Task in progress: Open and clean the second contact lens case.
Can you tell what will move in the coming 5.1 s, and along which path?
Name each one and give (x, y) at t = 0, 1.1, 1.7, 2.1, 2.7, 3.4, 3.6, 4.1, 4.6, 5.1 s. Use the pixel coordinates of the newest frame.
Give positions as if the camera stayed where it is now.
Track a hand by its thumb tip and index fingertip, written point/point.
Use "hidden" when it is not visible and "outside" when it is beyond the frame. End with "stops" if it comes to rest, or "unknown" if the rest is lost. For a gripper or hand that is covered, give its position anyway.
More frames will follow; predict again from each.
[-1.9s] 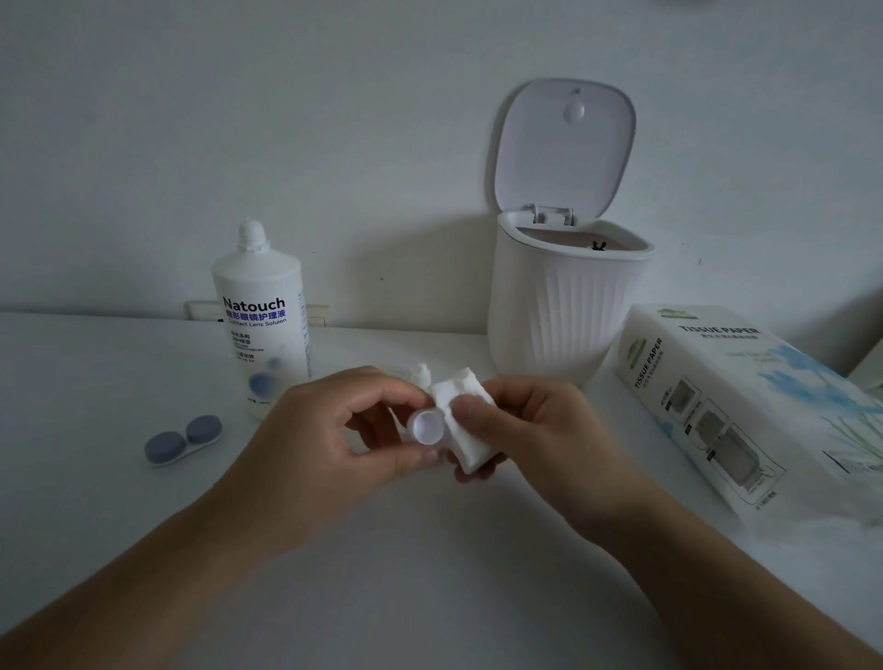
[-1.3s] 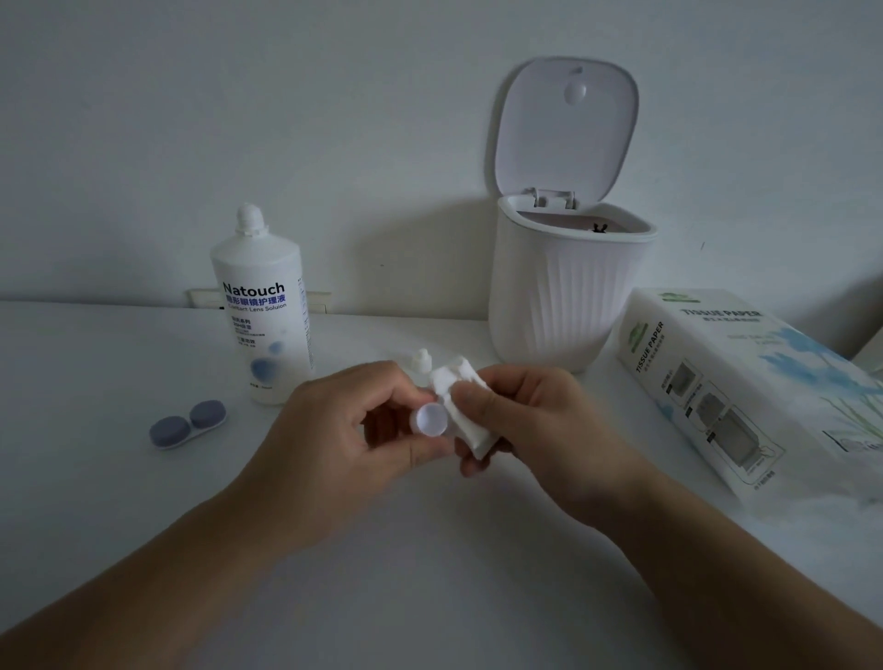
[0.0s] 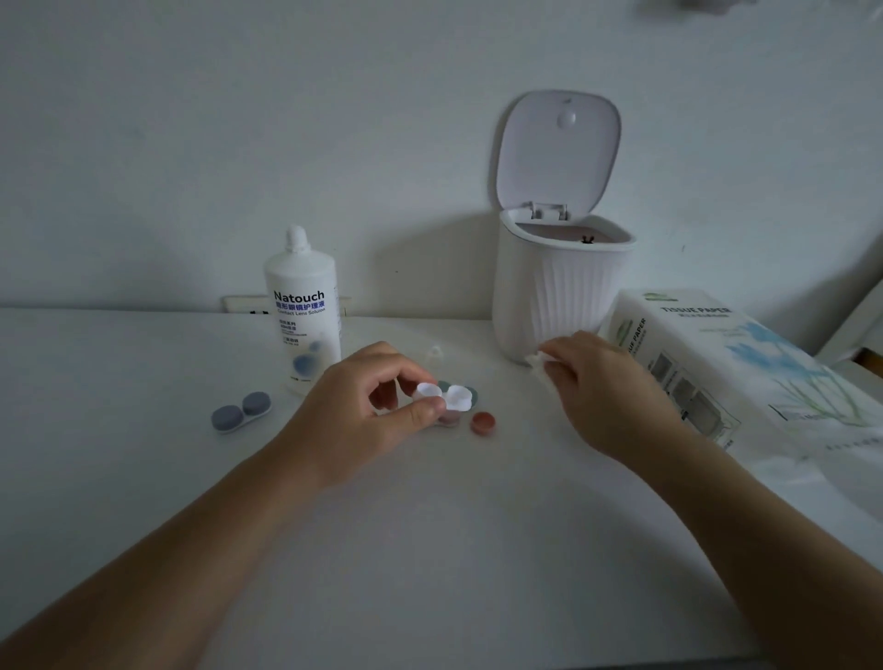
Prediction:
white contact lens case base: (444, 397) (451, 452) (451, 454) (448, 451) (450, 446) (458, 430) (467, 413) (471, 399) (466, 382) (469, 384)
folded white tissue: (539, 366) (602, 410) (602, 410) (602, 410) (602, 410) (602, 410) (602, 410) hidden hidden hidden
Natouch lens solution bottle: (305, 312) (305, 312) (305, 312) (313, 314) (314, 319) (359, 338) (368, 347) (374, 354) (370, 347) (381, 353)
left hand: (439, 407)/(437, 396) (416, 372)/(412, 359) (322, 314)/(259, 255) (347, 333)/(291, 275) (345, 348)/(306, 304) (365, 385)/(359, 311) (368, 389)/(365, 312) (369, 392)/(371, 320) (365, 383)/(365, 313) (364, 380)/(369, 315)
right hand: (550, 359)/(541, 358) (461, 457)/(460, 439) (462, 461)/(458, 444) (459, 460)/(456, 444) (467, 459)/(457, 438) (468, 446)/(466, 429) (477, 429)/(474, 415) (490, 404)/(472, 382) (483, 391)/(469, 372) (485, 387)/(474, 380)

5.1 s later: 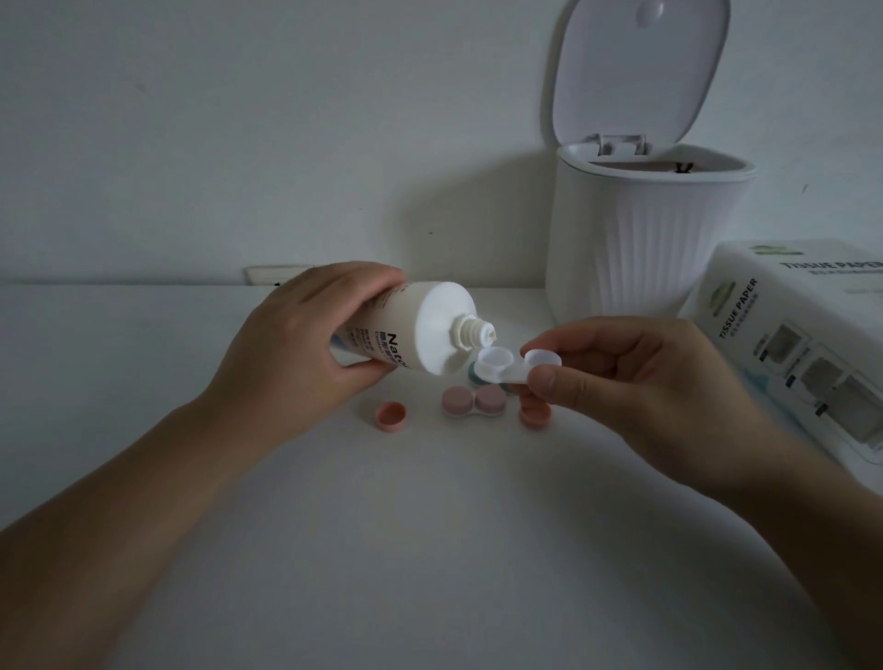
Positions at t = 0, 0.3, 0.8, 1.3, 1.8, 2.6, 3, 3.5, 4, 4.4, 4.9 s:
Natouch lens solution bottle: (404, 326) (409, 323) (404, 316) stops
left hand: (389, 360)/(392, 280) (380, 351)/(390, 275) (367, 337)/(383, 267) (369, 330)/(383, 265) (371, 334)/(383, 268) (365, 326)/(381, 268) (362, 326)/(383, 270) (360, 323)/(384, 268) (367, 330)/(382, 265) (369, 337)/(374, 261) (359, 332)/(377, 265)

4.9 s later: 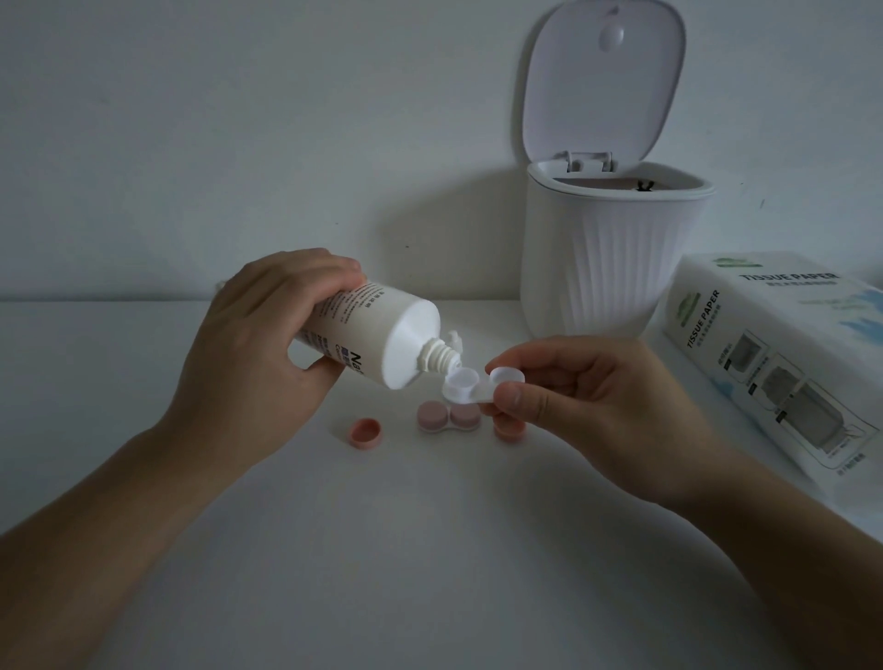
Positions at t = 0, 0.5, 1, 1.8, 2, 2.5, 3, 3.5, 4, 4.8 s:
white contact lens case base: (483, 384) (482, 389) (483, 382) (470, 467) (472, 473) (473, 472) (449, 464) (437, 467) (450, 440) (476, 394)
Natouch lens solution bottle: (370, 330) (369, 330) (370, 326) (327, 292) (321, 292) (322, 291) (323, 290) (324, 289) (329, 296) (349, 318)
left hand: (333, 348)/(349, 282) (334, 342)/(348, 282) (342, 344)/(352, 276) (352, 348)/(310, 259) (351, 344)/(307, 258) (351, 343)/(306, 257) (349, 344)/(301, 258) (350, 348)/(304, 260) (343, 349)/(307, 265) (351, 368)/(332, 281)
right hand: (506, 390)/(488, 380) (500, 391)/(486, 381) (507, 384)/(485, 378) (492, 471)/(470, 447) (487, 476)/(467, 451) (491, 490)/(519, 471) (471, 519)/(462, 446) (438, 513)/(439, 450) (465, 465)/(455, 435) (494, 416)/(478, 365)

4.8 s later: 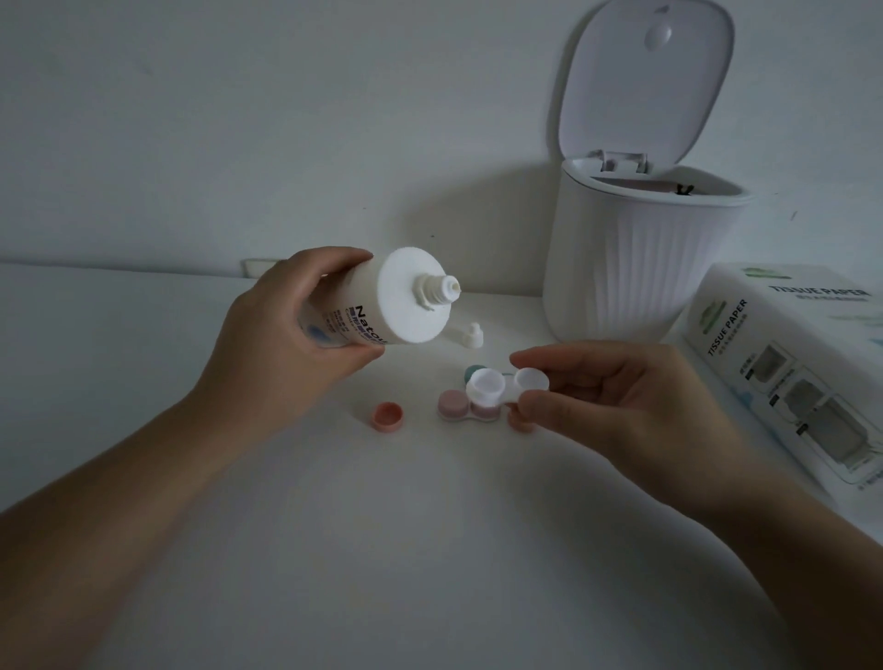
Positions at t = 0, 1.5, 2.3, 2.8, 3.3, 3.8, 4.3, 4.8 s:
Natouch lens solution bottle: (378, 303) (402, 327) (401, 324) (402, 325) (401, 326) (402, 326) (403, 321) (377, 285)
left hand: (377, 352)/(365, 265) (363, 340)/(386, 279) (365, 338)/(383, 275) (363, 341)/(387, 277) (364, 340)/(387, 281) (361, 339)/(386, 279) (375, 357)/(385, 279) (390, 345)/(358, 254)
right hand: (524, 407)/(510, 357) (514, 403)/(500, 386) (514, 401)/(503, 386) (514, 401)/(506, 390) (512, 399)/(505, 388) (514, 401)/(503, 389) (517, 393)/(511, 376) (514, 395)/(508, 374)

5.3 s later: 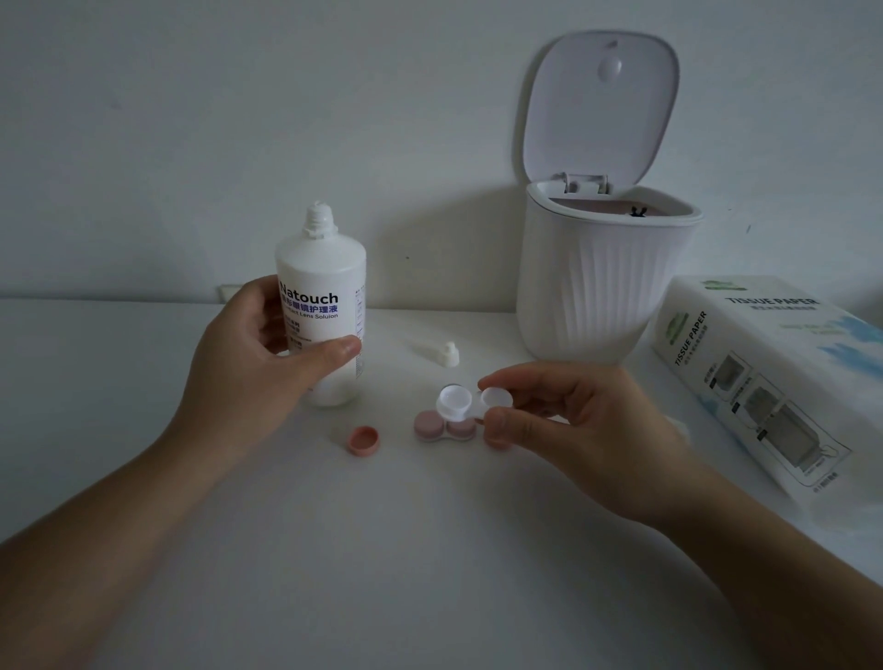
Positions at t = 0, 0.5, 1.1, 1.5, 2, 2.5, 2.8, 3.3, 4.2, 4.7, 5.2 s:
white contact lens case base: (475, 403) (477, 399) (464, 418) (457, 425) (447, 428) (448, 432) (447, 431) (447, 429) (448, 440) (448, 434) (447, 432)
coral lens case cap: (497, 442) (497, 442) (497, 442) (497, 442) (497, 442) (500, 421) (520, 393) (475, 410) (466, 439) (464, 433) (465, 431)
left hand: (355, 347)/(316, 285) (348, 335)/(269, 247) (447, 470)/(450, 401) (453, 453)/(449, 420) (439, 448)/(444, 424) (440, 453)/(446, 427) (439, 452)/(442, 428) (439, 450)/(442, 420) (449, 454)/(454, 427) (448, 448)/(449, 427) (442, 450)/(448, 424)
right hand: (491, 417)/(476, 395) (488, 414)/(479, 394) (478, 431)/(465, 408) (474, 446)/(457, 409) (489, 436)/(510, 424) (496, 422)/(502, 419) (508, 400)/(519, 390) (493, 430)/(467, 388) (471, 461)/(459, 430) (477, 443)/(456, 413) (470, 462)/(454, 404)

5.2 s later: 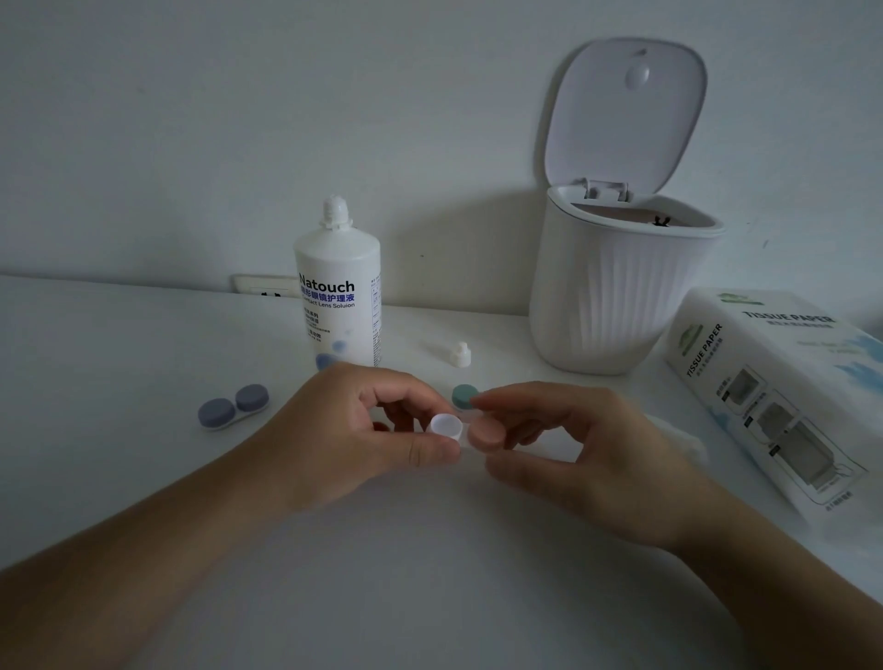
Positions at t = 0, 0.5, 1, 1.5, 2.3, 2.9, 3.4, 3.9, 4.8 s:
coral lens case cap: (379, 427) (379, 427) (379, 427) (379, 427) (379, 427) (379, 427) (374, 431) (421, 394) (453, 421)
left hand: (458, 450)/(463, 425) (459, 451)/(464, 425) (461, 449)/(462, 426) (460, 450)/(464, 427) (459, 449)/(462, 426) (418, 463)/(423, 400) (390, 437)/(406, 407) (441, 408)/(431, 387) (457, 435)/(458, 417)
right hand: (484, 464)/(470, 405) (472, 475)/(473, 421) (471, 477)/(469, 414) (489, 455)/(467, 410) (478, 459)/(471, 423) (493, 453)/(481, 421) (491, 452)/(484, 427) (486, 453)/(483, 428) (483, 450)/(473, 420)

